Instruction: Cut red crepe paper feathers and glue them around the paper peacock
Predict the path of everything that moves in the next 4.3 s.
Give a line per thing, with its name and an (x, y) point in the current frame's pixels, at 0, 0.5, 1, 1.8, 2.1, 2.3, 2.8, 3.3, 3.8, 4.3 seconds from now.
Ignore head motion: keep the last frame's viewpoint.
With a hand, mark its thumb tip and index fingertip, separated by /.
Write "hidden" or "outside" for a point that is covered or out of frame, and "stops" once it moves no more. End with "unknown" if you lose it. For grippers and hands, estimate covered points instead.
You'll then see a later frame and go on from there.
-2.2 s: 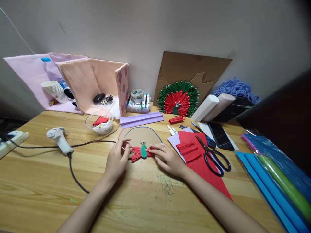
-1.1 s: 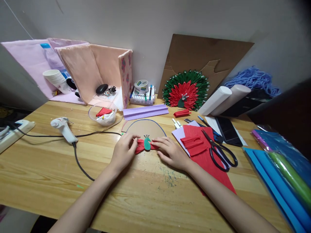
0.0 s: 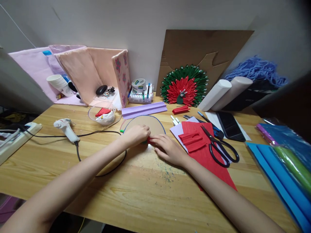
left hand: (148, 136)/(146, 137) (147, 135)/(146, 137) (147, 133)/(147, 136) (129, 134)/(133, 130) (130, 136)/(134, 131) stops
right hand: (157, 149)/(149, 141) (156, 149)/(148, 141) (158, 143)/(152, 137) (156, 140)/(150, 138) (157, 141)/(151, 137) (156, 139)/(151, 137) (153, 138)/(150, 139) (153, 140)/(148, 139) stops

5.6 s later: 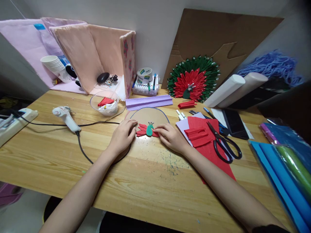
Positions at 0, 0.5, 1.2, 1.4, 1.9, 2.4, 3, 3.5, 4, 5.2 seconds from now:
folded red crepe paper feather: (155, 131) (155, 131) (155, 131) (155, 131) (155, 131) (155, 131) (156, 131) (156, 130) (160, 127) (163, 133)
left hand: (136, 129)/(140, 124) (136, 128)/(139, 124) (136, 128)/(140, 124) (136, 128)/(140, 124) (136, 129)/(140, 124) (136, 128)/(140, 124) (136, 129)/(140, 124) (136, 129)/(140, 124) (138, 128)/(142, 126) (161, 135)/(158, 137)
right hand: (160, 134)/(153, 132) (160, 134)/(153, 132) (160, 135)/(153, 131) (160, 134)/(154, 131) (158, 132)/(153, 132) (159, 132)/(154, 132) (159, 132)/(154, 132) (159, 130)/(158, 129) (163, 126)/(161, 126) (165, 133)/(163, 129)

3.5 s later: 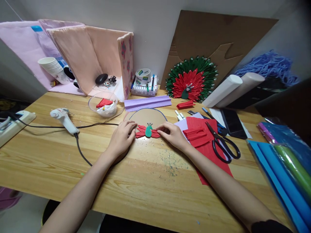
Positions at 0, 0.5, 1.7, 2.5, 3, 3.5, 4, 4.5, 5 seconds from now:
folded red crepe paper feather: (155, 131) (159, 128) (162, 133) (159, 134) (155, 133) stops
left hand: (135, 130)/(139, 126) (136, 130)/(140, 127) (159, 136)/(157, 138) (157, 136)/(156, 138) (140, 130)/(141, 126) (136, 130)/(135, 124) stops
right hand: (158, 131)/(156, 130) (162, 127)/(160, 127) (164, 133)/(162, 130) (162, 134)/(162, 133) (157, 132)/(158, 132) (158, 132)/(158, 133) (155, 132)/(157, 133) (155, 131)/(158, 132) (159, 129)/(158, 130)

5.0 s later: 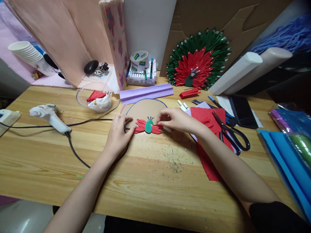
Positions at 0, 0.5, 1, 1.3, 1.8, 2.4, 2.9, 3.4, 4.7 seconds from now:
folded red crepe paper feather: (156, 127) (156, 127) (157, 127) (156, 126) (158, 120) (159, 127) (157, 127) stops
right hand: (160, 123)/(158, 124) (158, 124)/(155, 126) (166, 126)/(160, 127) (163, 124)/(161, 126) (162, 120)/(163, 120) (165, 125)/(163, 125) (160, 125)/(161, 126) (161, 126)/(160, 126) (158, 123)/(160, 126)

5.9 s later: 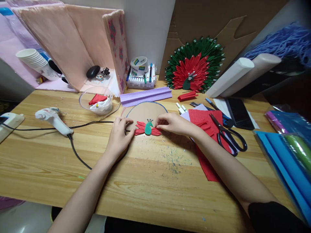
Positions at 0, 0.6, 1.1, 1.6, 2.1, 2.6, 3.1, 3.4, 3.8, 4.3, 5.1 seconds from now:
left hand: (134, 128)/(134, 123) (134, 128)/(134, 122) (134, 127)/(134, 123) (134, 128)/(134, 123) (134, 127)/(135, 122) (134, 127)/(134, 123) (134, 127)/(134, 123) (134, 127)/(135, 123) (134, 127)/(134, 123) (157, 130)/(155, 123) (158, 133)/(157, 130)
right hand: (158, 127)/(156, 128) (160, 127)/(156, 127) (166, 130)/(161, 132) (160, 130)/(157, 132) (161, 131)/(154, 131) (162, 131)/(155, 132) (163, 132)/(154, 131) (163, 133)/(153, 131) (161, 129)/(157, 126) (160, 131)/(161, 127) (159, 131)/(157, 130)

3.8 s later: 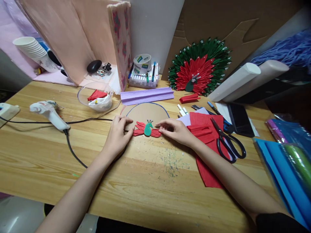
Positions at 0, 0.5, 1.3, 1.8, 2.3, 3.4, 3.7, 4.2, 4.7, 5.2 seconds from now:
folded red crepe paper feather: (160, 129) (157, 131) (157, 132) (157, 133) (157, 136) (157, 135) (157, 135) (157, 132) stops
left hand: (133, 127)/(133, 122) (156, 131)/(155, 124) (157, 135)/(157, 132) (156, 134)/(156, 131) (156, 137)/(157, 136) (151, 134)/(151, 131) (155, 137)/(156, 138) (156, 134)/(154, 133) (158, 136)/(156, 133) (156, 137)/(157, 134)
right hand: (160, 130)/(156, 127) (160, 133)/(161, 129) (159, 133)/(156, 131) (160, 133)/(158, 134) (160, 136)/(161, 137) (163, 134)/(163, 135) (162, 135)/(163, 136) (160, 132)/(164, 128) (160, 131)/(163, 129) (159, 134)/(161, 130)

